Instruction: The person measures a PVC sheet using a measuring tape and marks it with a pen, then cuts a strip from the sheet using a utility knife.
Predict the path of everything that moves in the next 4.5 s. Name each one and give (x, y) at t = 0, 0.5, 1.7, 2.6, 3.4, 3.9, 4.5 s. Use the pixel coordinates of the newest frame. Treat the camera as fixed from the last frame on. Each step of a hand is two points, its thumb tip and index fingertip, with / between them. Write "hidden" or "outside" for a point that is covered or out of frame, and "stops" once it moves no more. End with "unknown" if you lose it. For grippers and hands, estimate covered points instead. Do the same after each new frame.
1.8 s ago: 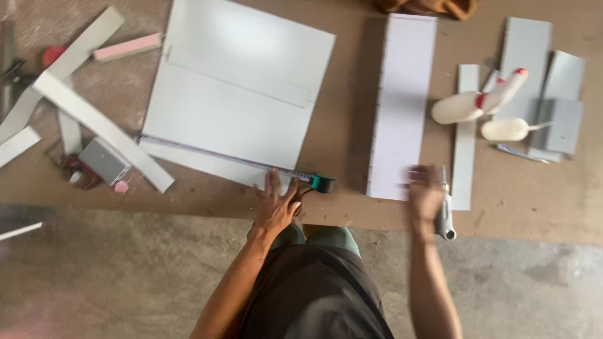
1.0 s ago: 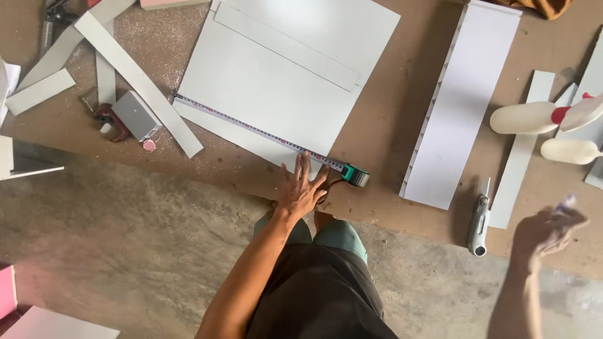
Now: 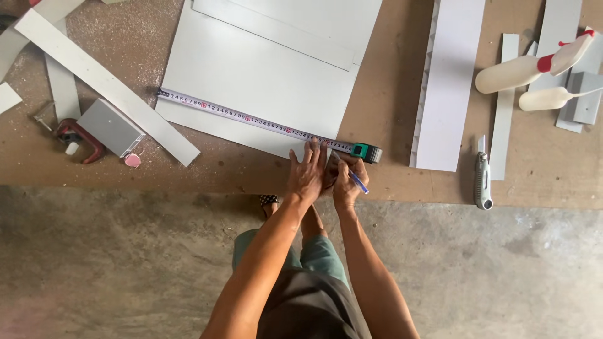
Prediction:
green and black tape measure: (366, 153) (367, 151) (366, 151) (364, 152) (376, 116) (400, 31) (403, 4)
blue and white pen: (352, 174) (351, 169) (351, 169) (357, 149) (371, 119) (397, 25) (402, 2)
left hand: (321, 170)/(323, 144) (317, 168)/(323, 143) (319, 167)/(323, 143) (333, 177)/(323, 144) (227, 78)/(214, 79) (323, 21)/outside (343, 33)/outside
right hand: (341, 158)/(341, 157) (341, 155)/(339, 155) (339, 156)/(337, 156) (355, 163)/(351, 144) (364, 125)/(365, 115) (383, 38)/(391, 32) (388, 11)/(394, 4)

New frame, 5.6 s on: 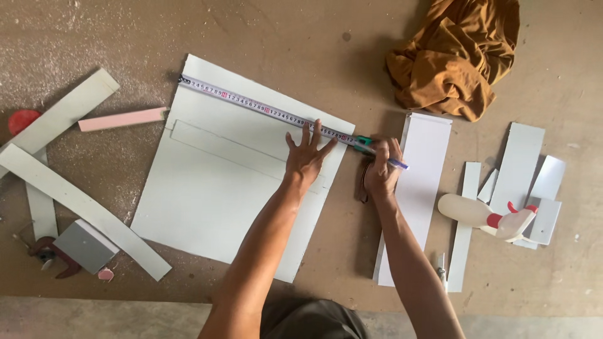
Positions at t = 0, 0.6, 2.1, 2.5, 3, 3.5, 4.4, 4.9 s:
green and black tape measure: (368, 145) (362, 141) (356, 141) (357, 141) (357, 141) (358, 141) (342, 153) (327, 141)
blue and white pen: (388, 159) (372, 143) (357, 165) (357, 167) (358, 168) (358, 171) (410, 262) (355, 323)
long glossy white PVC panel: (415, 198) (415, 198) (415, 198) (415, 198) (415, 198) (415, 198) (404, 204) (349, 262)
left hand: (313, 158)/(336, 140) (320, 156)/(336, 141) (318, 157)/(335, 138) (318, 157)/(336, 138) (318, 157)/(336, 138) (315, 154)/(335, 138) (323, 170)/(322, 152) (320, 141)/(329, 126)
right hand: (382, 143)/(368, 145) (358, 139)/(357, 141) (349, 157)/(351, 155) (348, 159)/(351, 156) (348, 160)/(352, 157) (348, 164)/(350, 160) (371, 259)/(414, 248) (321, 333)/(358, 308)

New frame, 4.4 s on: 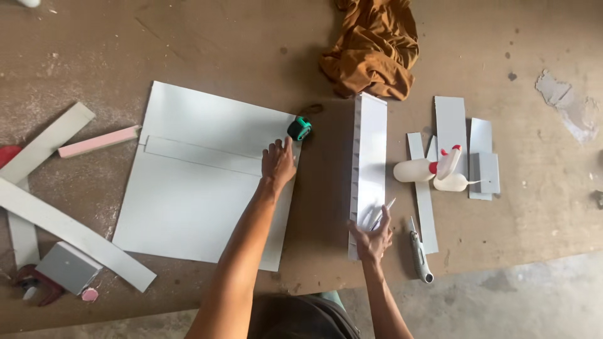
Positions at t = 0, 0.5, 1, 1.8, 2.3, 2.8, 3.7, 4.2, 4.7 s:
green and black tape measure: (300, 128) (285, 120) (149, 134) (174, 137) stops
blue and white pen: (382, 216) (343, 277) (284, 224) (281, 272) stops
long glossy white PVC panel: (369, 176) (331, 235) (276, 187) (271, 179) (273, 175) (270, 185) (267, 185) (264, 181) (265, 178)
left hand: (292, 157)/(288, 141) (285, 132)/(289, 119) (167, 145)/(167, 132) (284, 115)/(285, 104) (288, 114)/(287, 102) (286, 115)/(285, 104) (285, 117)/(284, 105) (276, 113)/(277, 100) (279, 115)/(280, 100)
right hand: (347, 220)/(384, 205) (312, 289)/(345, 267) (237, 235)/(282, 219) (267, 274)/(275, 269) (271, 272)/(279, 267) (269, 275)/(277, 269) (268, 274)/(276, 268) (267, 275)/(272, 269) (265, 273)/(271, 268)

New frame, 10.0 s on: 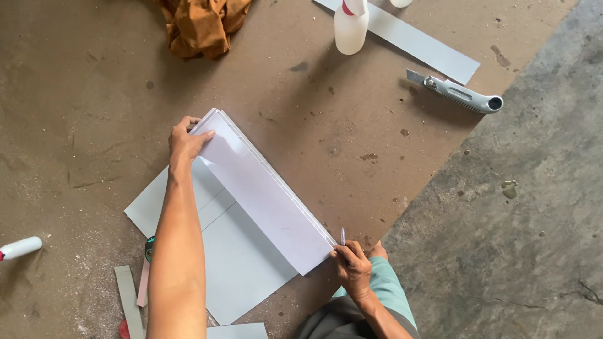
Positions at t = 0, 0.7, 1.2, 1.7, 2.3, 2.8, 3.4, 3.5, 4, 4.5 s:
blue and white pen: (343, 240) (344, 240) (344, 239) (347, 239) (362, 216) (343, 141) (354, 152) stops
long glossy white PVC panel: (263, 192) (263, 193) (257, 193) (260, 199) (262, 201) (256, 199) (251, 199) stops
grey utility knife: (457, 92) (457, 92) (457, 92) (457, 92) (457, 92) (457, 92) (453, 96) (415, 114) (243, 133) (240, 132)
left hand: (213, 133)/(202, 124) (214, 134)/(200, 123) (257, 175)/(242, 151) (300, 202)/(269, 180) (292, 201)/(265, 171) (293, 207)/(253, 162) stops
right hand: (333, 251)/(335, 248) (335, 251)/(336, 248) (333, 249)/(336, 246) (335, 250)/(337, 245) (360, 231)/(353, 216) (351, 154)/(338, 138) (449, 109)/(464, 92) (418, 127)/(425, 114) (256, 132)/(255, 126) (252, 133)/(251, 128)

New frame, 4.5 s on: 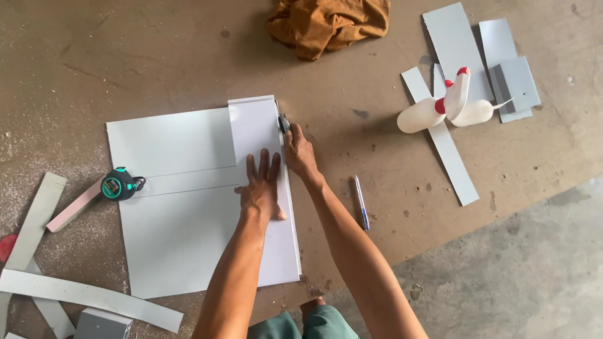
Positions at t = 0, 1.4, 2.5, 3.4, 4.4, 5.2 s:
grey utility knife: (285, 128) (286, 142) (296, 209) (306, 268) (309, 296) (311, 305)
left hand: (285, 219)/(276, 157) (286, 217)/(277, 157) (271, 207)/(278, 154) (285, 216)/(274, 152) stops
right hand: (288, 134)/(286, 128) (288, 148)/(285, 146) (298, 216)/(297, 210) (308, 273)/(308, 273) (311, 307)/(312, 303) (310, 325)/(309, 310)

